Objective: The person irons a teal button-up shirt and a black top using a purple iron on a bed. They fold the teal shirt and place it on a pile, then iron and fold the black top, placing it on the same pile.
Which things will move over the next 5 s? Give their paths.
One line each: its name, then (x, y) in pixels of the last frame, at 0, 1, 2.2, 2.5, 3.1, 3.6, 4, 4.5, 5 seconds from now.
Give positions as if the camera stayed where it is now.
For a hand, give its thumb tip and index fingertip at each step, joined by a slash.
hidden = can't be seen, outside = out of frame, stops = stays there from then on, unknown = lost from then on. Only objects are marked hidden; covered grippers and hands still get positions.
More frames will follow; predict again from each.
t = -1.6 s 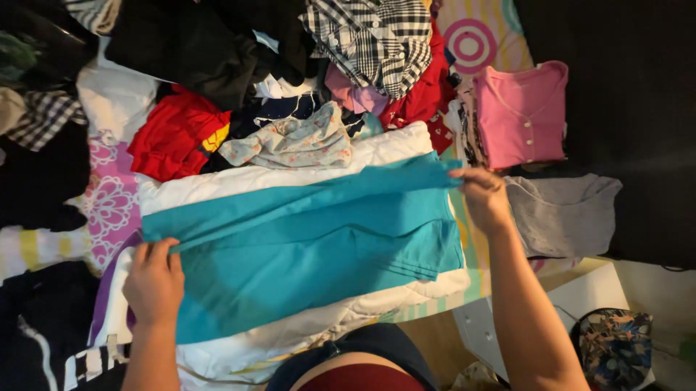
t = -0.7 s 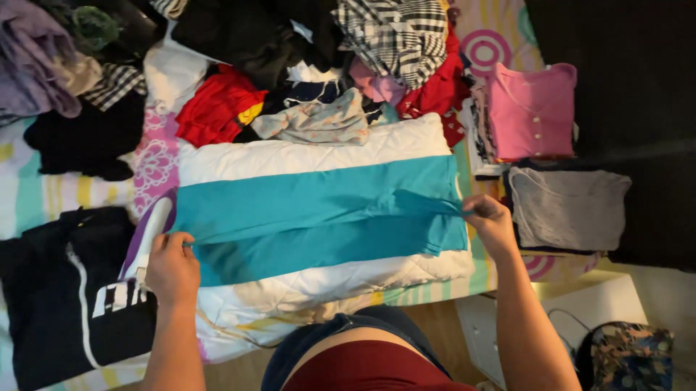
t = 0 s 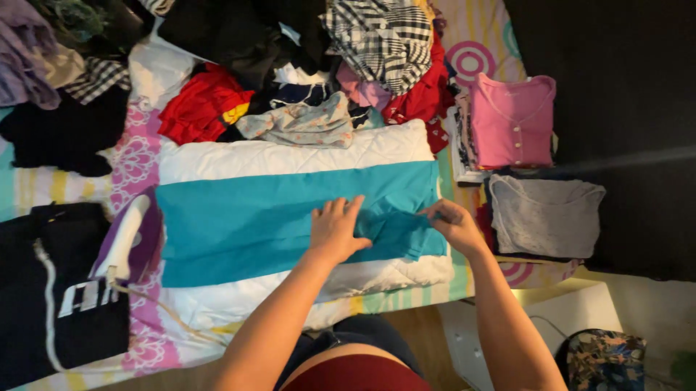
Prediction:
teal button-up shirt: (302, 223) (297, 217) (345, 208) (342, 211) (342, 206) (326, 206) (318, 200) (333, 208) (327, 213)
left hand: (368, 246)/(362, 195) (220, 237)/(197, 222) (246, 210)/(247, 196) (243, 199)/(233, 184) (264, 210)/(244, 214) (247, 205)/(243, 204) (269, 201)/(271, 187) (304, 234)/(301, 217) (284, 220)/(268, 210)
right hand: (433, 225)/(430, 218) (359, 224)/(359, 195) (308, 212)/(315, 202) (311, 213)/(323, 210) (318, 212)/(332, 187) (326, 201)/(331, 194) (336, 187)/(310, 189) (365, 200)/(370, 181) (370, 213)/(393, 189)

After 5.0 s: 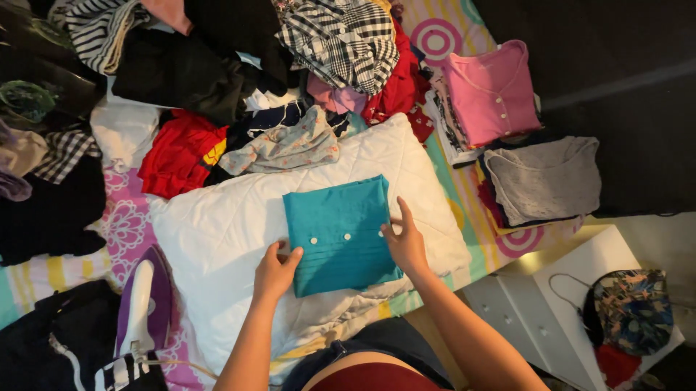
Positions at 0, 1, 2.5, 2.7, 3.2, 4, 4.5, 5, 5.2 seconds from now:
teal button-up shirt: (341, 236) (297, 229) (313, 250) (311, 251) (312, 253) (325, 242) (326, 242) (319, 240) (327, 243)
purple and white iron: (145, 304) (145, 304) (145, 304) (145, 304) (145, 304) (149, 284) (212, 260) (252, 265) (289, 243)
left hand: (300, 251)/(281, 243) (318, 284)/(320, 274) (272, 251)/(278, 264) (278, 258)/(281, 258) (282, 291)/(281, 280) (160, 296)/(132, 274) (215, 271)/(165, 259) (254, 262)/(227, 245) (299, 261)/(282, 231)
right hand: (383, 228)/(402, 198) (364, 193)/(329, 208) (354, 243)/(361, 245) (352, 258)/(359, 260) (356, 262)/(355, 261) (360, 252)/(382, 238) (365, 237)/(366, 236) (358, 237)/(369, 236) (359, 238)/(368, 237)

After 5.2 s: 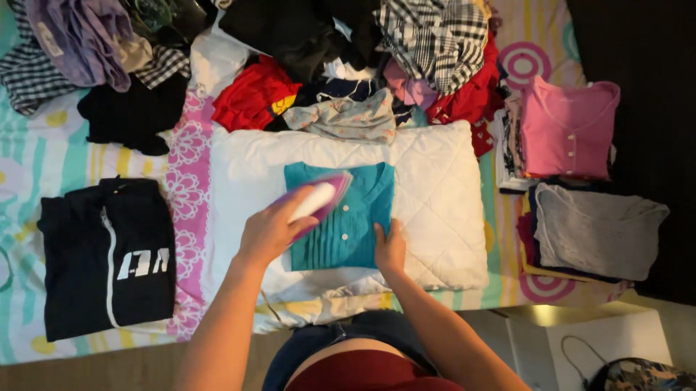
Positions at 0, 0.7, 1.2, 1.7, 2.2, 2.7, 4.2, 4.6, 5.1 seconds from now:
teal button-up shirt: (346, 220) (342, 223) (334, 219) (312, 210) (325, 217) (323, 215) (348, 212) (515, 162) (593, 98)
purple and white iron: (312, 204) (307, 205) (287, 231) (330, 231) (276, 226) (226, 217) (277, 195) stops
left hand: (317, 219)/(310, 187) (338, 213)/(326, 187) (297, 225)/(285, 202) (337, 228)/(317, 203) (285, 222)/(272, 199) (222, 201)/(205, 184) (325, 212)/(332, 206) (458, 168)/(458, 162) (526, 120)/(513, 117)
right hand: (377, 224)/(386, 227) (373, 225)/(387, 222) (370, 223)/(382, 227) (374, 233)/(368, 230) (373, 235)/(368, 235) (368, 229)/(370, 228) (374, 228)/(368, 219) (516, 184)/(507, 173) (577, 140)/(570, 136)

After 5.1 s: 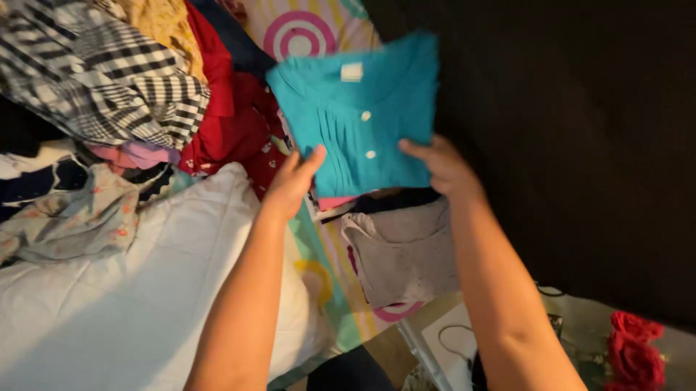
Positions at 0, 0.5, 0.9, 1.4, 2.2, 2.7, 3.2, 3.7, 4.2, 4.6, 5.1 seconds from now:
teal button-up shirt: (361, 119) (363, 119) (357, 122) (354, 152) (371, 136) stops
black top: outside outside outside outside outside outside outside (74, 300) outside outside (239, 373)
left hand: (321, 150)/(320, 138) (343, 181)/(315, 147) (351, 195)/(344, 164) (232, 236)/(214, 215) (148, 307)/(131, 278) (169, 299)/(128, 261) (154, 299)/(118, 260) (39, 292)/(15, 285) outside/(126, 379) outside/(124, 372) (239, 390)/(213, 357)
right hand: (402, 143)/(400, 132) (404, 144)/(408, 130) (354, 162)/(372, 128) (352, 177)/(366, 144) (207, 242)/(213, 212) (112, 153)/(149, 137) (67, 132)/(73, 114) (69, 274)/(60, 252) outside (339, 347)/(301, 315) outside/(274, 372)

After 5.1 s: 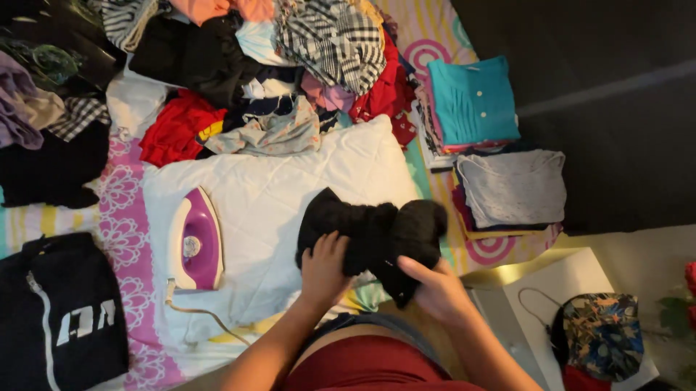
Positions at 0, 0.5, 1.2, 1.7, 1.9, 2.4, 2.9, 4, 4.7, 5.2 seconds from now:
purple and white iron: (196, 242) (196, 242) (196, 242) (196, 242) (179, 237) (199, 238) (308, 251) (347, 243) (232, 276) (342, 238)
black top: (372, 239) (360, 195) (303, 175) (299, 204) (299, 202) (311, 198) (311, 197) (303, 208) (310, 214) (296, 204)
left hand: (353, 272)/(346, 235) (243, 184)/(221, 151) (216, 223)/(216, 221) (216, 288)/(213, 272) (191, 252)/(182, 235) (198, 236)/(164, 207) (330, 251)/(322, 230) (371, 252)/(370, 228) (243, 256)/(221, 253) (374, 242)/(366, 228)
right hand: (406, 259)/(397, 241) (480, 97)/(437, 89) (422, 212)/(414, 204) (415, 255)/(420, 237) (401, 244)/(410, 220) (382, 239)/(385, 215) (406, 208)/(416, 203) (414, 211)/(416, 213) (414, 202)/(418, 204) (415, 213)/(414, 213)

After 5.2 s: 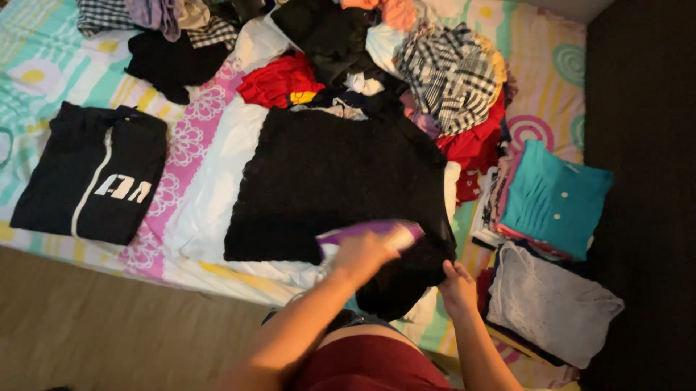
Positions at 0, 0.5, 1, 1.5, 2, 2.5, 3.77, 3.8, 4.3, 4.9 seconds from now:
purple and white iron: (370, 239) (255, 215) (202, 200) (241, 218) (233, 230) (228, 276) (347, 209) (356, 217) (239, 186) (303, 173)
black top: (346, 190) (354, 199) (344, 196) (368, 195) (372, 204) (365, 235) (335, 242) (337, 248) (351, 225) (358, 235)
left hand: (396, 259)/(396, 243) (258, 200)/(240, 188) (228, 194)/(225, 172) (274, 253)/(273, 224) (253, 249)/(265, 238) (248, 294)/(245, 261) (364, 226)/(360, 203) (376, 235)/(375, 212) (265, 175)/(243, 160) (312, 166)/(300, 161)
right hand: (446, 264)/(445, 263) (440, 258)/(437, 256) (439, 258)/(441, 254) (450, 267)/(475, 242) (465, 286)/(461, 266) (440, 328)/(437, 311) (436, 213)/(451, 214) (437, 213)/(450, 215) (458, 218)/(458, 228) (466, 251)/(467, 253)

